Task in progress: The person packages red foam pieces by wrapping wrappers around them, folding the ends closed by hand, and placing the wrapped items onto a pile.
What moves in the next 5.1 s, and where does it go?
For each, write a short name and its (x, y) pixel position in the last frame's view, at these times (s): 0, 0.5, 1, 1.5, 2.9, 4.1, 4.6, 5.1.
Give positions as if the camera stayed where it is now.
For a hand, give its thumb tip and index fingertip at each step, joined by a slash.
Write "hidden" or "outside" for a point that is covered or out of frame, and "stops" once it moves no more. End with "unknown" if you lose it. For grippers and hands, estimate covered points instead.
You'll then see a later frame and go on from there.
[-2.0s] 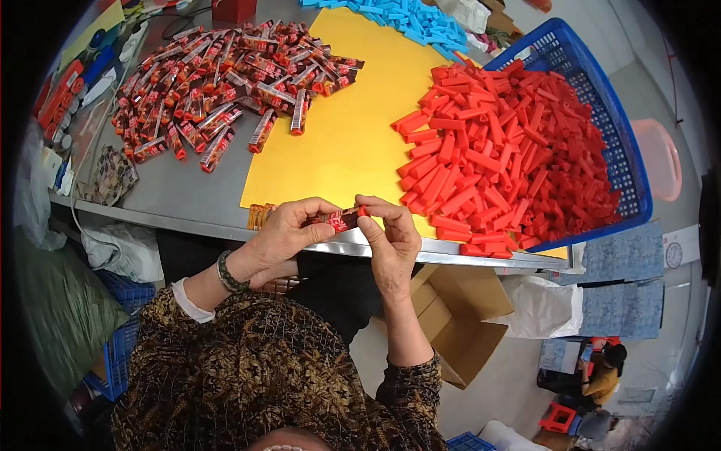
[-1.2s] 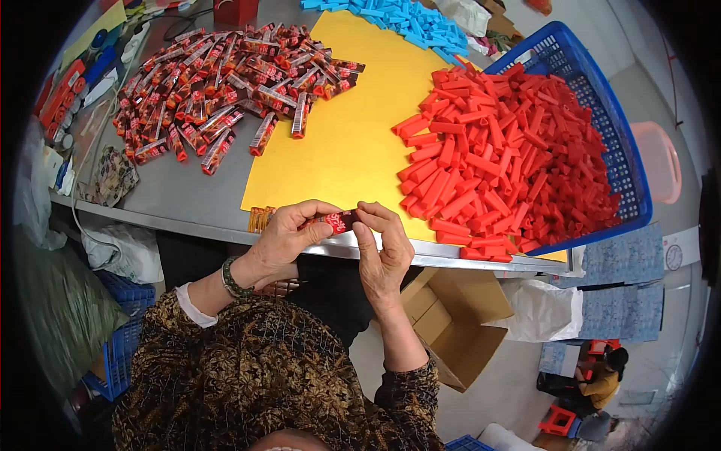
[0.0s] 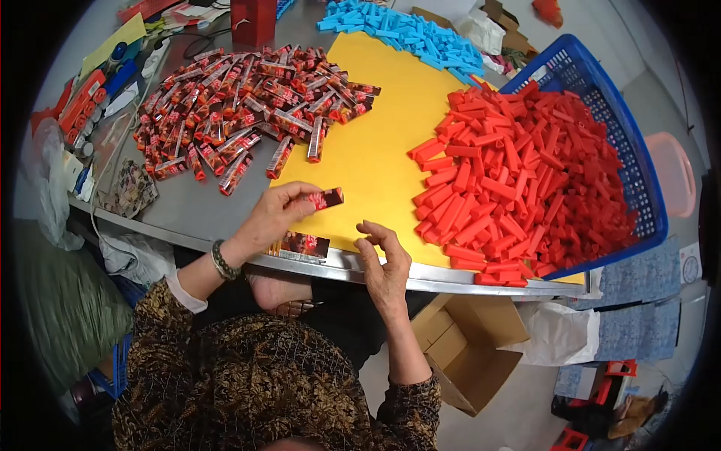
printed wrapper sleeve: (302, 245) (302, 245) (302, 243) (306, 233) (310, 218) (334, 242) (333, 239) (327, 236)
red foam piece: hidden hidden hidden (441, 174) (366, 218) (346, 240) (340, 237) (334, 234)
left hand: (316, 206)/(320, 194) (300, 194)/(302, 178) (293, 241)/(290, 230) (294, 227)/(294, 223) (311, 230)/(302, 231) (335, 248)/(344, 236) (333, 245)/(343, 232) (327, 243)/(337, 231)
right hand: (361, 241)/(366, 225) (392, 234)/(394, 226) (429, 202)/(434, 190) (444, 196)/(432, 184) (375, 224)/(385, 203) (347, 250)/(361, 236) (347, 244)/(355, 232) (341, 240)/(347, 230)

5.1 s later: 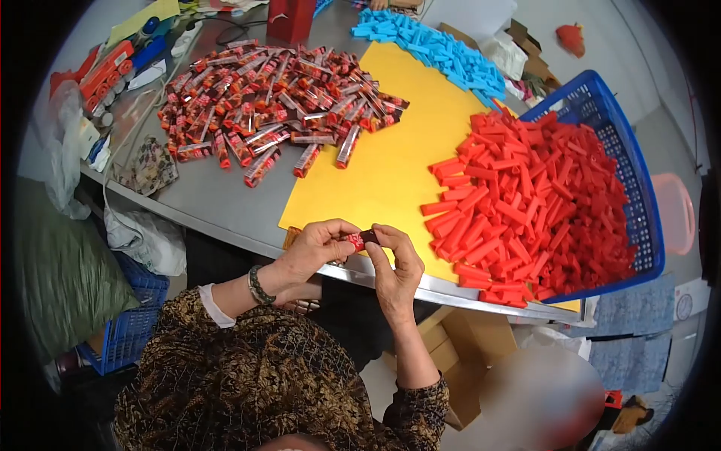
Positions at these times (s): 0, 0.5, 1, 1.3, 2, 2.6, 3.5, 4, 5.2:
printed wrapper sleeve: (356, 240) (323, 130) hidden hidden hidden hidden hidden hidden hidden
red foam piece: (360, 239) (325, 130) hidden hidden hidden hidden hidden hidden hidden
printed wrapper sleeve: (324, 244) (324, 244) (324, 244) (327, 240) (335, 221) (354, 234) (351, 237) (355, 243) (364, 253)
red foam piece: hidden hidden (436, 210) (429, 205) (401, 228) (373, 262) (398, 246) (401, 255) (377, 252)
left hand: (353, 247)/(362, 236) (326, 141)/(329, 133) (314, 244)/(317, 229) (319, 237)/(318, 227) (332, 227)/(327, 224) (346, 242)/(346, 245) (352, 247)/(346, 241) (357, 253)/(354, 242) (365, 257)/(374, 251)
right hand: (368, 246)/(375, 236) (371, 246)/(378, 230) (433, 218)/(433, 212) (426, 210)/(423, 201) (407, 237)/(421, 224) (378, 235)/(381, 233) (397, 254)/(415, 250) (402, 260)/(420, 252) (374, 263)/(390, 251)

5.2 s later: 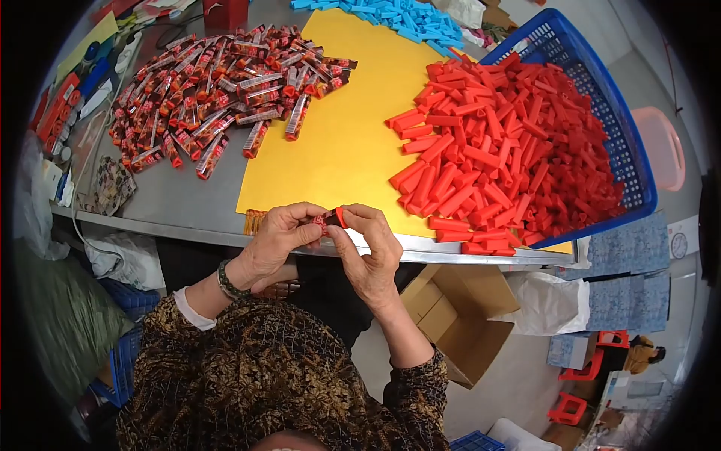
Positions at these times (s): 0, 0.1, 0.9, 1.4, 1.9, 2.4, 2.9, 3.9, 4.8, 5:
printed wrapper sleeve: (319, 222) (319, 222) (304, 210) hidden hidden hidden hidden hidden hidden hidden
red foam piece: (332, 219) (333, 219) (311, 208) hidden hidden hidden hidden hidden hidden hidden
printed wrapper sleeve: (284, 224) (284, 224) (284, 224) (284, 224) (284, 224) (288, 210) (293, 202) (312, 215) stops
red foam piece: hidden hidden hidden hidden (405, 176) (400, 178) (359, 189) (329, 210) (321, 211) (319, 212)
left hand: (321, 226)/(331, 219) (320, 227)/(329, 220) (303, 215)/(311, 204) (227, 68)/(220, 46) (282, 227)/(278, 213) (282, 208)/(281, 205) (287, 203)/(284, 207) (310, 220)/(319, 205) stops
right hand: (331, 231)/(344, 215) (331, 231)/(345, 217) (340, 226)/(354, 205) (327, 227)/(329, 219) (408, 192)/(412, 177) (405, 180)/(402, 178) (361, 196)/(361, 182) (322, 222)/(333, 191) (324, 225)/(331, 208) (325, 223)/(329, 208)

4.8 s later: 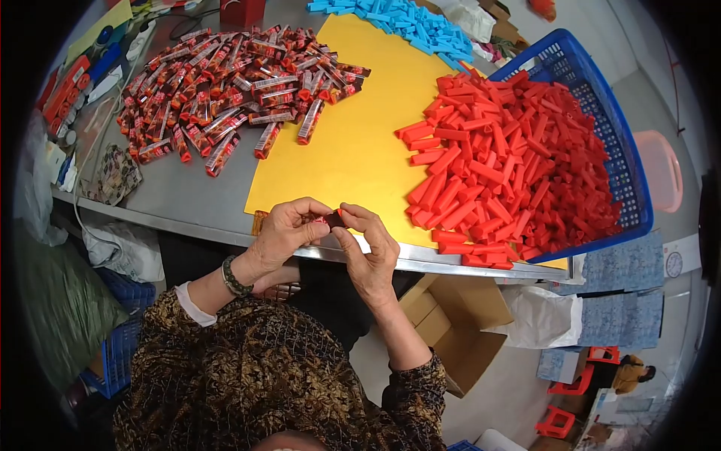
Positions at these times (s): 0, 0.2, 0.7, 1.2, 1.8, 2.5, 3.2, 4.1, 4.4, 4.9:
printed wrapper sleeve: (287, 228) (287, 228) (287, 228) (287, 228) (292, 225) (290, 203) (291, 196) (307, 217) (311, 219) (323, 232)
red foam piece: hidden hidden hidden hidden (424, 144) (358, 194) (341, 204) (333, 217) (337, 220) (350, 223)
left hand: (327, 227)/(333, 217) (326, 226)/(334, 215) (318, 217)/(323, 208) (264, 70)/(267, 40) (292, 222)/(287, 215) (292, 204)/(287, 203) (297, 207)/(289, 200) (314, 231)/(326, 210) (317, 233)/(327, 212) (326, 238)/(337, 224)
right hand: (335, 231)/(344, 215) (336, 230)/(342, 215) (326, 218)/(330, 207) (326, 223)/(329, 207) (425, 159)/(422, 155) (365, 204)/(371, 189) (344, 216)/(357, 200) (338, 235)/(358, 200) (336, 235)/(357, 205) (351, 232)/(367, 212)

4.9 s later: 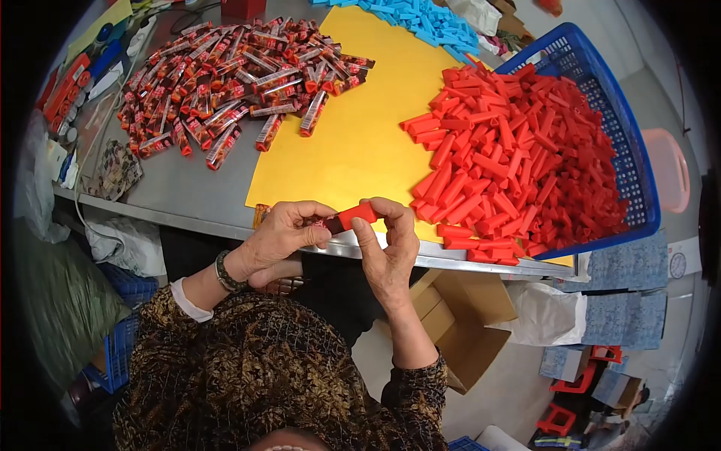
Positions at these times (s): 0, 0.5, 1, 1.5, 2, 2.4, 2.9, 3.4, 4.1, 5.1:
printed wrapper sleeve: (324, 225) (324, 224) (324, 224) (320, 219) (239, 114) hidden hidden hidden hidden hidden
red foam piece: (353, 216) (337, 222) (333, 222) (330, 217) (248, 114) hidden hidden hidden hidden hidden
printed wrapper sleeve: (283, 220) (283, 220) (283, 220) (283, 220) (283, 220) (283, 220) (291, 221) (290, 214) (304, 201) (312, 199)
red foam piece: hidden hidden hidden hidden hidden hidden (412, 130) (383, 163) (357, 192) (359, 200)
red foam piece: hidden hidden hidden hidden hidden hidden (412, 125) (384, 158) (363, 168) (363, 168)
left hand: (328, 232)/(340, 218) (331, 226)/(344, 221) (331, 226)/(345, 219) (325, 220)/(339, 215) (256, 124)/(257, 108) (263, 138)/(265, 119) (289, 217)/(285, 210) (286, 206)/(286, 207) (306, 207)/(300, 210) (309, 211)/(302, 205)
right hand: (353, 226)/(371, 206) (336, 233)/(347, 219) (335, 233)/(345, 218) (332, 228)/(337, 213) (333, 229)/(339, 210) (348, 226)/(350, 212) (429, 135)/(425, 114) (391, 172)/(389, 149) (364, 200)/(358, 192) (380, 215)/(386, 198)

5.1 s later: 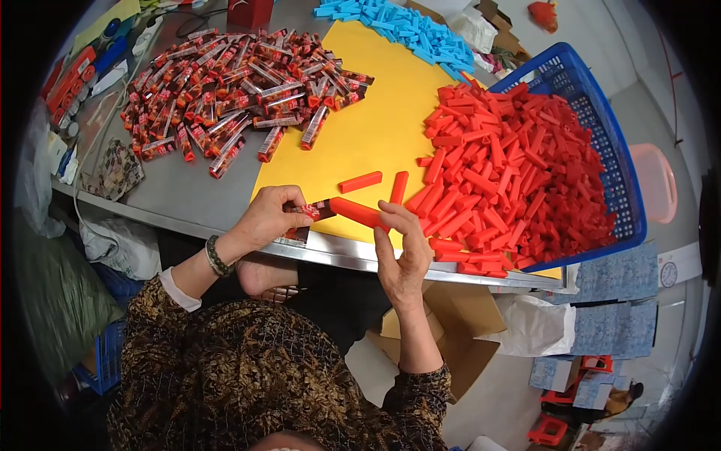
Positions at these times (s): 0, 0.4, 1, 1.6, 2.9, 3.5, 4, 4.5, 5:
printed wrapper sleeve: (312, 211) (313, 218) (322, 231) (327, 235) (317, 222) hidden hidden hidden hidden
red foam piece: (359, 213) (359, 225) (346, 231) (359, 236) (327, 221) hidden hidden hidden hidden
red foam piece: (360, 182) (360, 182) (360, 182) (360, 182) (360, 182) (360, 182) (360, 182) (357, 189) (360, 205)
left hand: (309, 222)/(302, 216) (314, 226)/(309, 219) (327, 242)/(335, 226) (331, 248)/(341, 229) (318, 230)/(328, 213) (355, 320)/(385, 310) (348, 418)/(375, 428) (281, 226)/(279, 216) (282, 217)/(284, 215)
right hand: (378, 227)/(384, 212) (376, 237)/(380, 223) (345, 248)/(364, 225) (355, 242)/(375, 230) (336, 232)/(342, 213) (334, 234)/(335, 220) (370, 197)/(371, 181) (373, 196)/(372, 184) (362, 208)/(369, 192)

